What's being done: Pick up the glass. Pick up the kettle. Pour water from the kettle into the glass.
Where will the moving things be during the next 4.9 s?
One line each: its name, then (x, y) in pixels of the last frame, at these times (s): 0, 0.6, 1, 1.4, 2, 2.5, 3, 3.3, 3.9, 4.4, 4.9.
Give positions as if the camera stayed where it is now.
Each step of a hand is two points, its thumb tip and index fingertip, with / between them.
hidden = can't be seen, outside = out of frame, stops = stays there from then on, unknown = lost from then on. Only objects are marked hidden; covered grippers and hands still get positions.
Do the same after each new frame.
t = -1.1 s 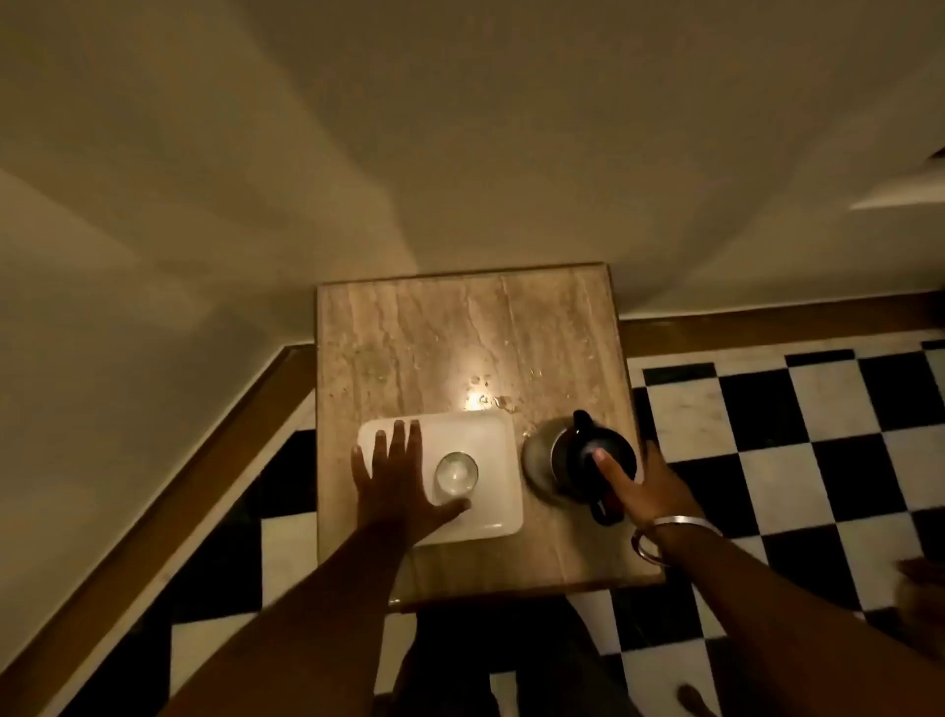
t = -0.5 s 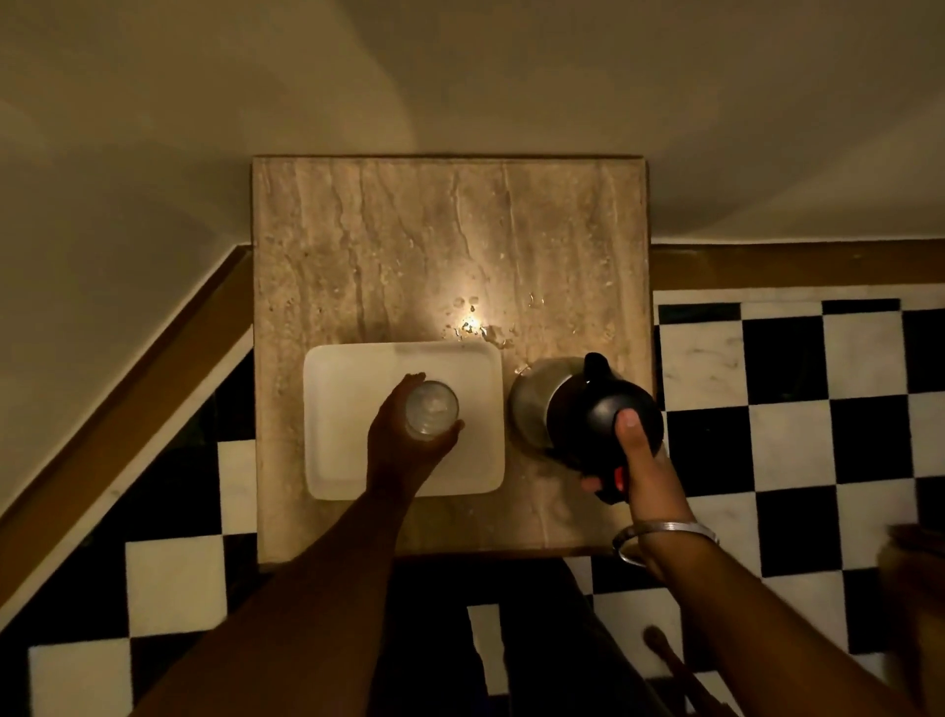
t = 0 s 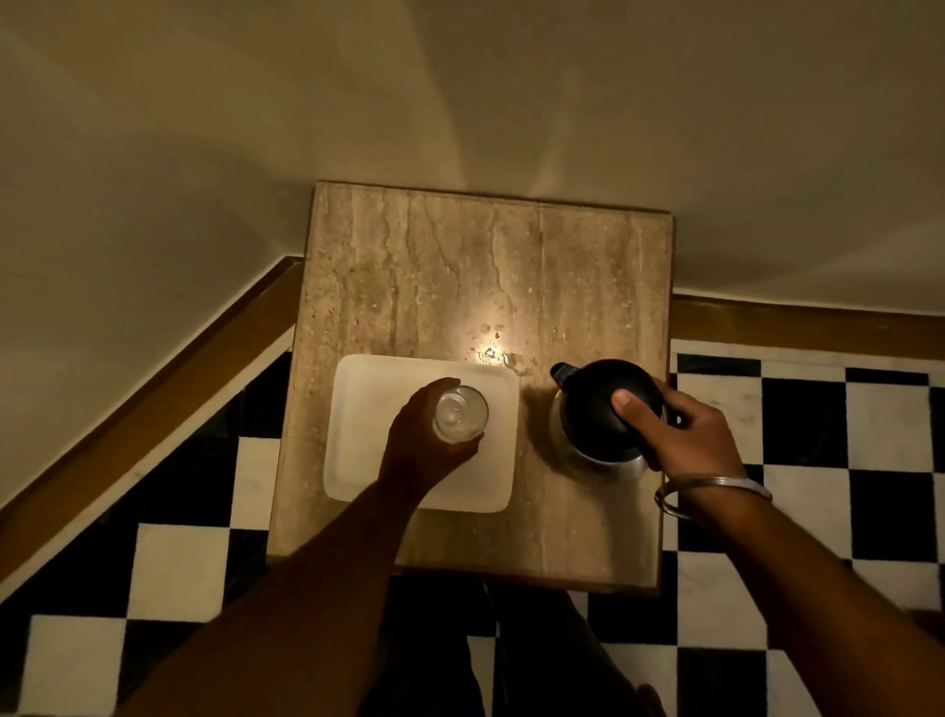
small clear drinking glass: (459, 414) (467, 442) (391, 476) (246, 552) hidden hidden hidden hidden hidden hidden hidden
steel kettle with black lid: (604, 414) (717, 519) outside hidden hidden hidden hidden hidden hidden hidden hidden
left hand: (483, 435)/(456, 383) (498, 490)/(467, 385) (432, 557)/(412, 400) outside/(282, 400) unknown
right hand: (616, 395)/(630, 376) (729, 465)/(673, 351) unknown

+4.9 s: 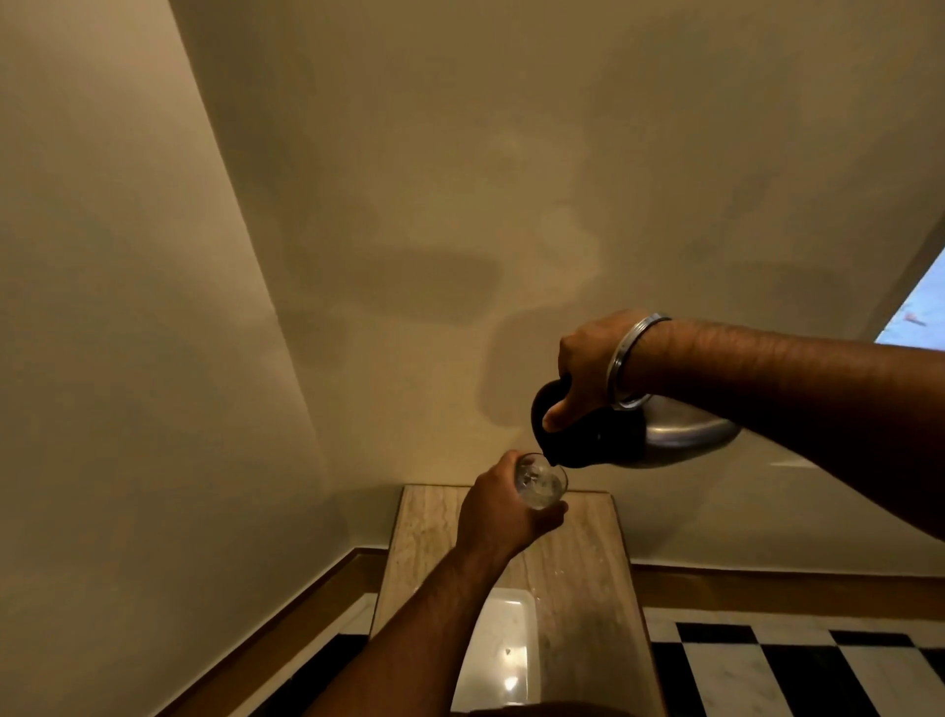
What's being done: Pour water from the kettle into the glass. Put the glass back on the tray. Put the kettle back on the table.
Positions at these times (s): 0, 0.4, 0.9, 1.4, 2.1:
small clear drinking glass: (539, 482) (546, 504) (483, 559) (473, 602) (478, 631)
steel kettle with black lid: (629, 426) (635, 469) (596, 547) (586, 585) (581, 615)
left hand: (572, 508)/(537, 461) (580, 529)/(540, 484) (512, 581)/(480, 544) (493, 622)/(469, 587) (496, 652)/(472, 612)
right hand: (544, 423)/(589, 392) (567, 424)/(598, 436) (608, 481)/(606, 518) (627, 572)/(611, 583) (630, 626)/(615, 615)

